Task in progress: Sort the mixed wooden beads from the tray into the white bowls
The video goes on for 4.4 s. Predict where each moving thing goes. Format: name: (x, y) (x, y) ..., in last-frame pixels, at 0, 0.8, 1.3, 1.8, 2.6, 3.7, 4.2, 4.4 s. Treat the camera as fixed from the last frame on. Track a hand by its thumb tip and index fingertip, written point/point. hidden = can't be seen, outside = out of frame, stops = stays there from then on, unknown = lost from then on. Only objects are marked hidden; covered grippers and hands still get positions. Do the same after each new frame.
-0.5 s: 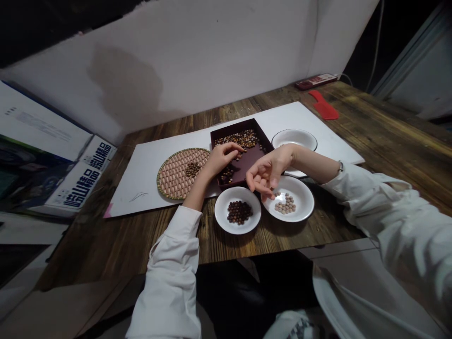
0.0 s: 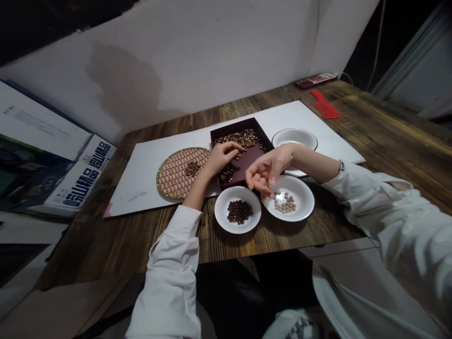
left hand: (239, 151)/(243, 151) (238, 151)/(242, 151) (237, 152)/(243, 152) (238, 154)/(243, 155) (239, 160)/(242, 159) (240, 167)/(230, 171) stops
right hand: (274, 186)/(252, 189) (266, 181)/(246, 184) (255, 175)/(240, 177) (251, 172)/(238, 176) (249, 171)/(238, 176) (245, 171)/(239, 172) (243, 171)/(236, 176) (245, 169)/(237, 176)

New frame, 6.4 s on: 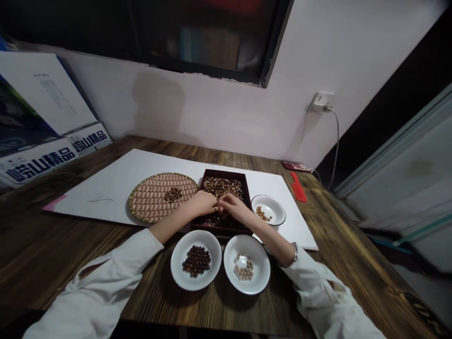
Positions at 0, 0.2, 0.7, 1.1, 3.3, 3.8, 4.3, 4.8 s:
right hand: (216, 203)/(220, 203) (221, 197)/(223, 197) (220, 197)/(223, 196) (219, 200)/(221, 199) (220, 198)/(220, 197) (223, 195)/(224, 194) stops

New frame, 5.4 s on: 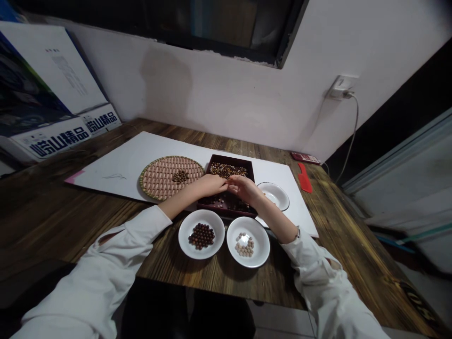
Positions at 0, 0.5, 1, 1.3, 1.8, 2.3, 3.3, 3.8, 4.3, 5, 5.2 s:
left hand: (228, 185)/(223, 187) (226, 184)/(223, 186) (224, 184)/(223, 184) (223, 185)/(225, 183) (218, 177)/(219, 176) (207, 169)/(205, 168) (208, 172)/(205, 172) stops
right hand: (230, 178)/(231, 177) (231, 178)/(231, 177) (231, 178)/(231, 177) (229, 178)/(229, 178) (229, 179)/(228, 179) (228, 179)/(227, 180) (225, 183)/(224, 184) stops

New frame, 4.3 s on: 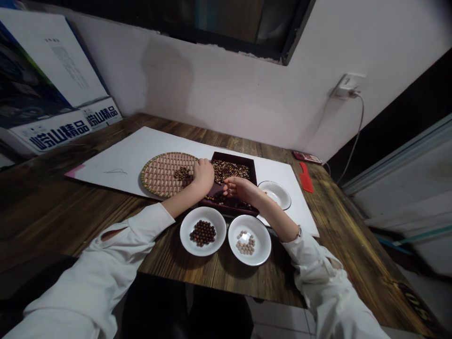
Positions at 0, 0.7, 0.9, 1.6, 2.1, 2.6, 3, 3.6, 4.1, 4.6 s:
right hand: (228, 181)/(225, 183) (227, 181)/(225, 182) (226, 181)/(225, 182) (225, 183)/(224, 185) (218, 196)/(219, 199) (218, 196)/(219, 200) (218, 199)/(218, 200) (220, 205)/(216, 199) stops

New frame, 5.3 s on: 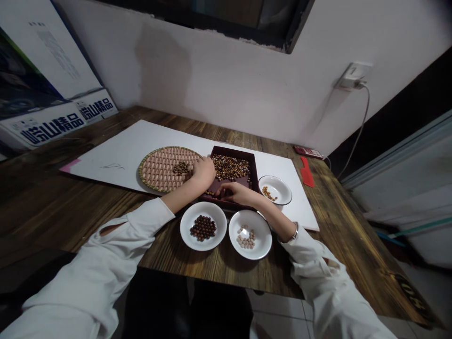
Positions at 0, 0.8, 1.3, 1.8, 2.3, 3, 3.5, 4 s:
right hand: (222, 200)/(217, 197) (226, 191)/(218, 190) (219, 190)/(221, 190) (220, 198)/(216, 189) (223, 196)/(215, 186) (223, 189)/(219, 185) (225, 190)/(221, 182) (227, 195)/(220, 188)

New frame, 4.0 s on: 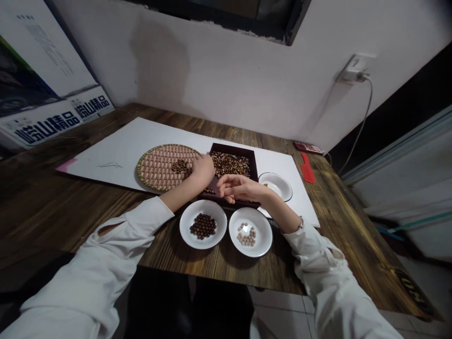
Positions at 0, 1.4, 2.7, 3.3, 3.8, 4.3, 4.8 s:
small bunch of dark wooden beads: (222, 191) (203, 221) stops
left hand: (213, 166)/(206, 160) (213, 167)/(206, 160) (217, 170)/(216, 159) (216, 169)/(214, 166) (214, 167)/(213, 166) (212, 165)/(211, 165) (210, 164)/(210, 163)
right hand: (226, 192)/(219, 186) (245, 203)/(235, 214) (239, 202)/(225, 212) (239, 201)/(224, 209) (238, 200)/(223, 208) stops

